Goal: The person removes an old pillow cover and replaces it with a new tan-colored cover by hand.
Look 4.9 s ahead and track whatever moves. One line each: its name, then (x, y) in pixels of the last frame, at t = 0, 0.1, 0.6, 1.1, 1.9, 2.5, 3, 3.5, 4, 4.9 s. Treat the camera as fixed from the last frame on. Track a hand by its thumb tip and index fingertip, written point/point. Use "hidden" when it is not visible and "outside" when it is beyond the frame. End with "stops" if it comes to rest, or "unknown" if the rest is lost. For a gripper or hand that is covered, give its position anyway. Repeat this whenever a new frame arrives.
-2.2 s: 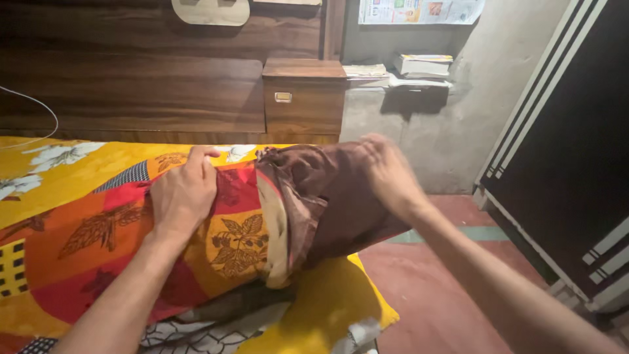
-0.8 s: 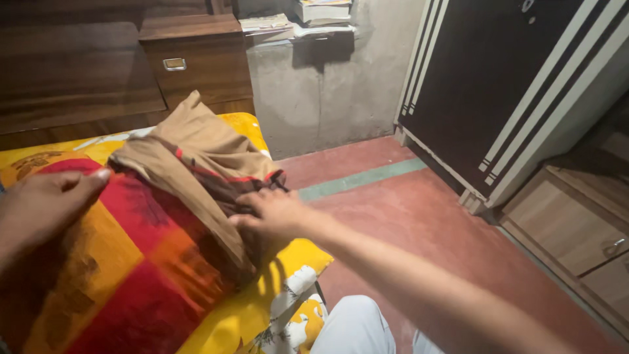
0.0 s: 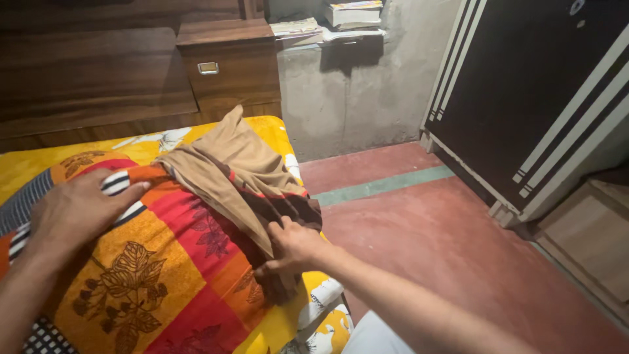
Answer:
tan and brown pillow cover: (244, 182) (242, 177) (252, 196) (257, 200) (266, 187) (272, 166) (225, 161) (223, 180) (252, 239) (216, 224)
red and orange patchwork pillow: (147, 270) (139, 269) (128, 283) (127, 277) (124, 271) (172, 246) (143, 224) (135, 259) (194, 308) (164, 289)
left hand: (146, 189)/(115, 191) (142, 181)/(109, 179) (191, 217)/(167, 197) (205, 200)/(176, 168) (207, 178)/(183, 168) (189, 182)/(161, 180) (100, 176)/(117, 184) (122, 171)/(113, 168) (207, 202)/(190, 193) (143, 152)/(135, 162)
right hand: (259, 273)/(275, 234) (248, 237)/(271, 224) (209, 156)/(220, 146) (226, 147)/(237, 147) (264, 129)/(297, 102) (311, 97)/(313, 103) (229, 80)/(242, 100) (245, 138)/(233, 140) (256, 194)/(273, 170) (188, 151)/(201, 144)

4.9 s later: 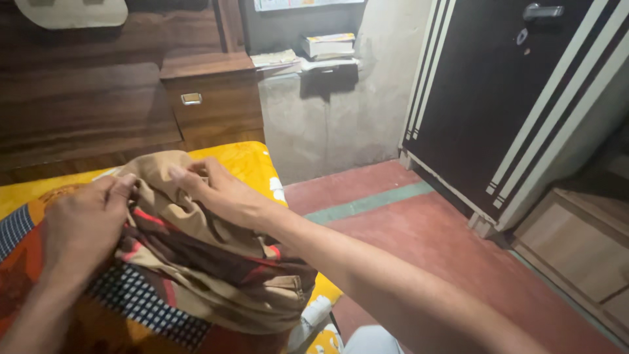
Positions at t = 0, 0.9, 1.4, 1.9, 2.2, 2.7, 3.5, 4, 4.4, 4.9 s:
tan and brown pillow cover: (206, 246) (232, 242) (223, 207) (218, 235) (220, 179) (162, 195) (136, 167) (63, 196) (156, 235) (145, 236)
red and orange patchwork pillow: (157, 315) (162, 325) (152, 338) (137, 337) (90, 335) outside stops
left hand: (132, 179)/(123, 188) (131, 228)/(136, 232) (90, 240)/(83, 241) (178, 221)/(126, 189) (226, 196)/(168, 142) (100, 171)/(81, 141) outside/(4, 134) outside (154, 276)/(119, 268) (87, 262)/(58, 272)
right hand: (178, 176)/(190, 168) (198, 177)/(208, 152) (277, 94)/(276, 79) (170, 153)/(164, 144) (228, 22)/(227, 18) (139, 213)/(128, 176) (187, 152)/(164, 133) (125, 111)/(145, 98) (180, 292)/(178, 240) (198, 287)/(213, 239)

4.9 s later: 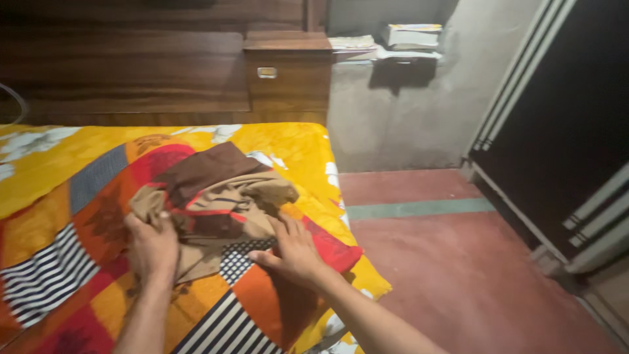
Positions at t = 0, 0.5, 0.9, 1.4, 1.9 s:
tan and brown pillow cover: (211, 202) (211, 196) (173, 177) (86, 139) (124, 191)
left hand: (164, 214)/(139, 219) (186, 242)/(171, 225) (92, 183)/(85, 171) (28, 145)/(6, 125) (139, 234)/(103, 210)
right hand: (253, 258)/(271, 216) (194, 242)/(199, 212) (208, 287)/(212, 249) (208, 291)/(211, 253) (202, 290)/(206, 251)

